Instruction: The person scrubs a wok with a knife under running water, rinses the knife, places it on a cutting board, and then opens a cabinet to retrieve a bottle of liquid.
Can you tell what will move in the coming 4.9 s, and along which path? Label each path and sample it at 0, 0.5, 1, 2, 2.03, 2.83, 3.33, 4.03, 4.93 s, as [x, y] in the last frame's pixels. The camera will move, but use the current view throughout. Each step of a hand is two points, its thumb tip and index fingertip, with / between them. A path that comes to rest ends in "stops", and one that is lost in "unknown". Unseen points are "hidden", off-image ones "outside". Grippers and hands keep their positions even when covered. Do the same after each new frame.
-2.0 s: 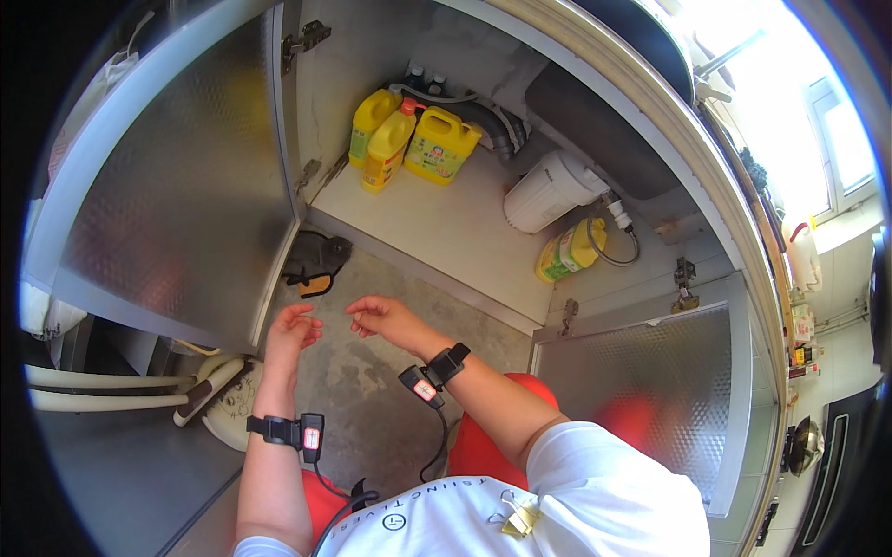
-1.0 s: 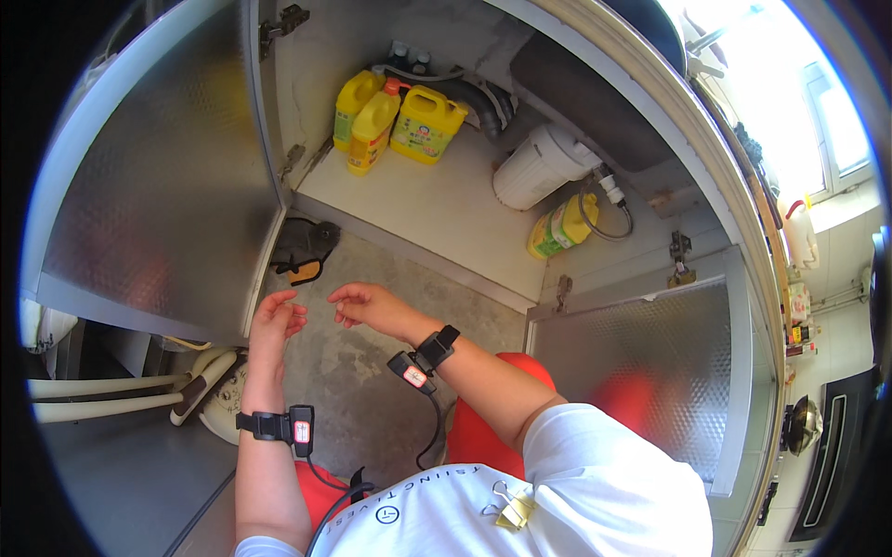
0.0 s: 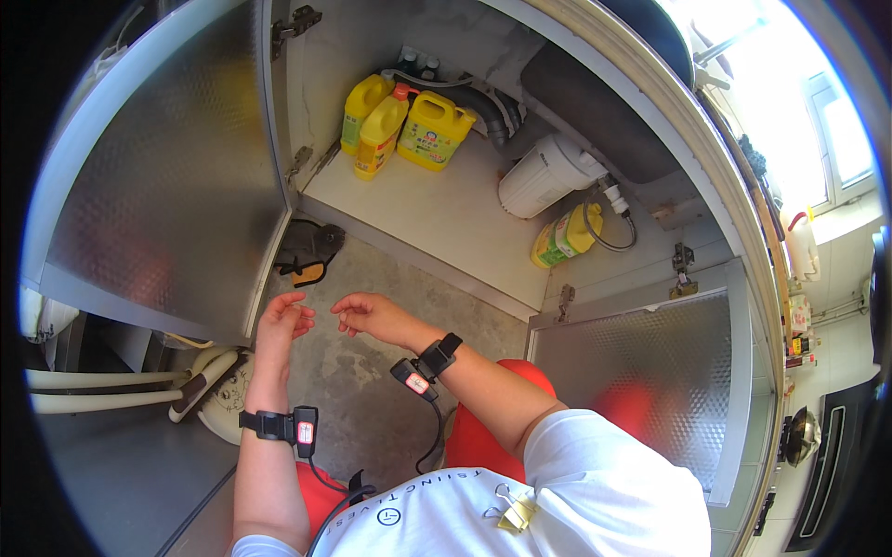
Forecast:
frosted cabinet door with silver frame: [162, 178] [162, 178] [162, 178] [162, 178] [162, 178] [179, 185] [166, 189] stops
left hand: [296, 304]/[303, 296] [297, 302]/[304, 294] [297, 302]/[305, 294] [224, 301]/[221, 282] [210, 309]/[204, 288] [158, 284]/[142, 275] [144, 305]/[132, 302] [129, 339]/[102, 333] [129, 345]/[102, 341]
right hand: [340, 316]/[332, 313] [343, 317]/[333, 312] [349, 315]/[339, 309] [350, 309]/[341, 304] [349, 308]/[340, 304] [433, 193]/[427, 185] [414, 90]/[414, 82] [420, 64]/[424, 58] [426, 53]/[432, 47]

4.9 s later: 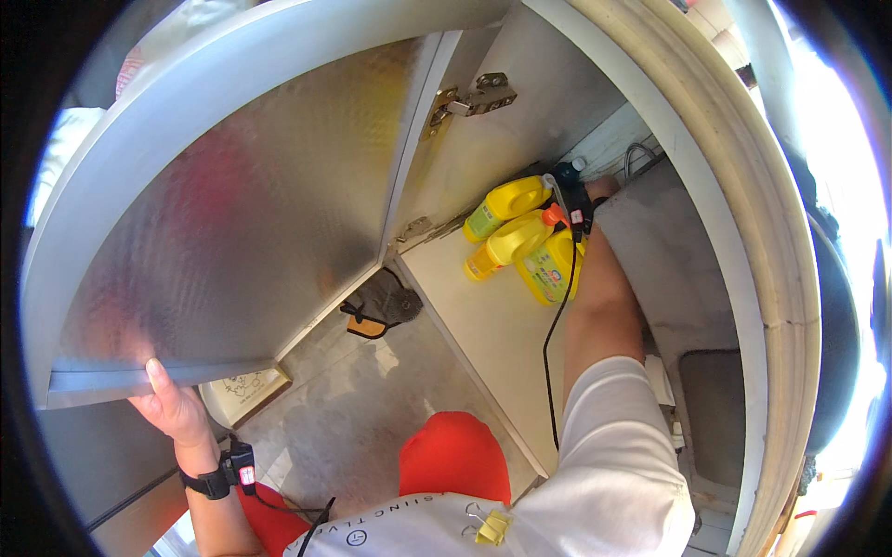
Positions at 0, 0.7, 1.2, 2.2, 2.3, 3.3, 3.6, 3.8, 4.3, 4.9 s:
teal bottle of liquid: hidden [589, 179] [592, 197] [540, 326] [539, 326] [504, 320] [466, 319] [448, 345] outside hidden
white bottle cap: hidden hidden hidden [574, 313] [573, 313] [552, 310] [537, 309] [525, 337] outside hidden
frosted cabinet door with silver frame: [240, 223] [228, 244] [227, 244] [224, 261] [225, 262] [218, 253] [244, 243] [260, 247] [344, 294] hidden
left hand: [148, 362]/[122, 334] [168, 351]/[156, 332] [170, 347]/[161, 337] [159, 342]/[162, 324] [159, 342]/[162, 323] [164, 346]/[159, 327] [167, 349]/[161, 327] [179, 357]/[173, 340] [292, 481]/[281, 460] unknown
right hand: [596, 168]/[604, 164] [628, 200]/[638, 195] [642, 237]/[652, 231] [568, 313]/[572, 302] [566, 314]/[570, 301] [506, 320]/[532, 304] [472, 340]/[507, 284] [446, 379]/[485, 301] outside/[569, 549] unknown

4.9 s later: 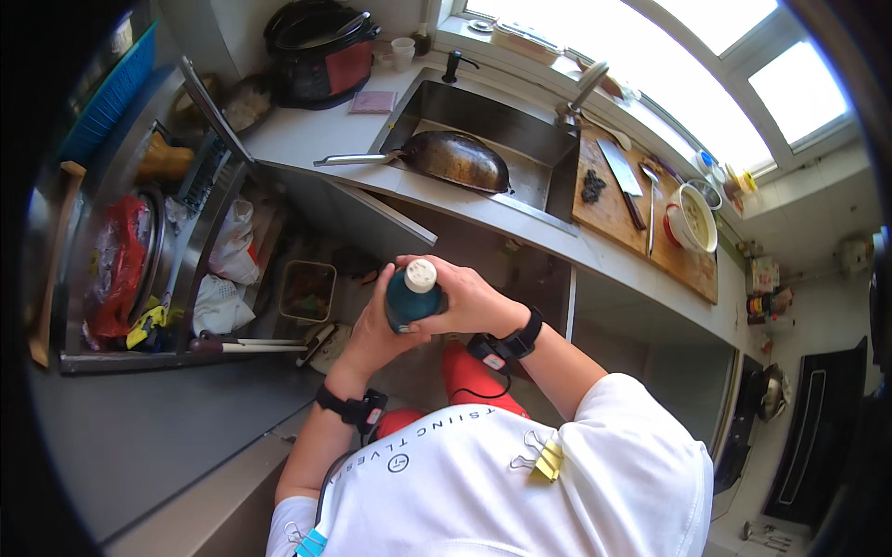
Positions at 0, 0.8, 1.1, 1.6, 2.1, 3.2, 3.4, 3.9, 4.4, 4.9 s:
teal bottle of liquid: [413, 298] [274, 353] [260, 361] [284, 311] [354, 149] [458, 113] [459, 104] [449, 91] [444, 90] [442, 98]
white bottle cap: [420, 276] [225, 301] [221, 310] [263, 243] [363, 86] [493, 75] [497, 63] [486, 36] [480, 35] [472, 49]
frosted cabinet door with silver frame: [552, 304] [527, 305] [497, 285] [478, 257] [478, 257] hidden hidden hidden hidden hidden
left hand: [427, 336]/[390, 265] [308, 377]/[263, 332] [299, 388]/[250, 343] [320, 347]/[263, 289] [380, 189]/[328, 145] [461, 142]/[444, 89] [460, 136]/[448, 83] [456, 121]/[447, 74] [446, 119]/[440, 70] [441, 125]/[436, 79]
right hand: [417, 330]/[403, 260] [509, 352]/[513, 354] [443, 317]/[446, 295] [426, 254]/[419, 243] [484, 173]/[470, 164] [486, 74]/[488, 73] [489, 63]/[490, 64] [490, 47]/[479, 23] [480, 44]/[468, 21] [476, 60]/[460, 39]

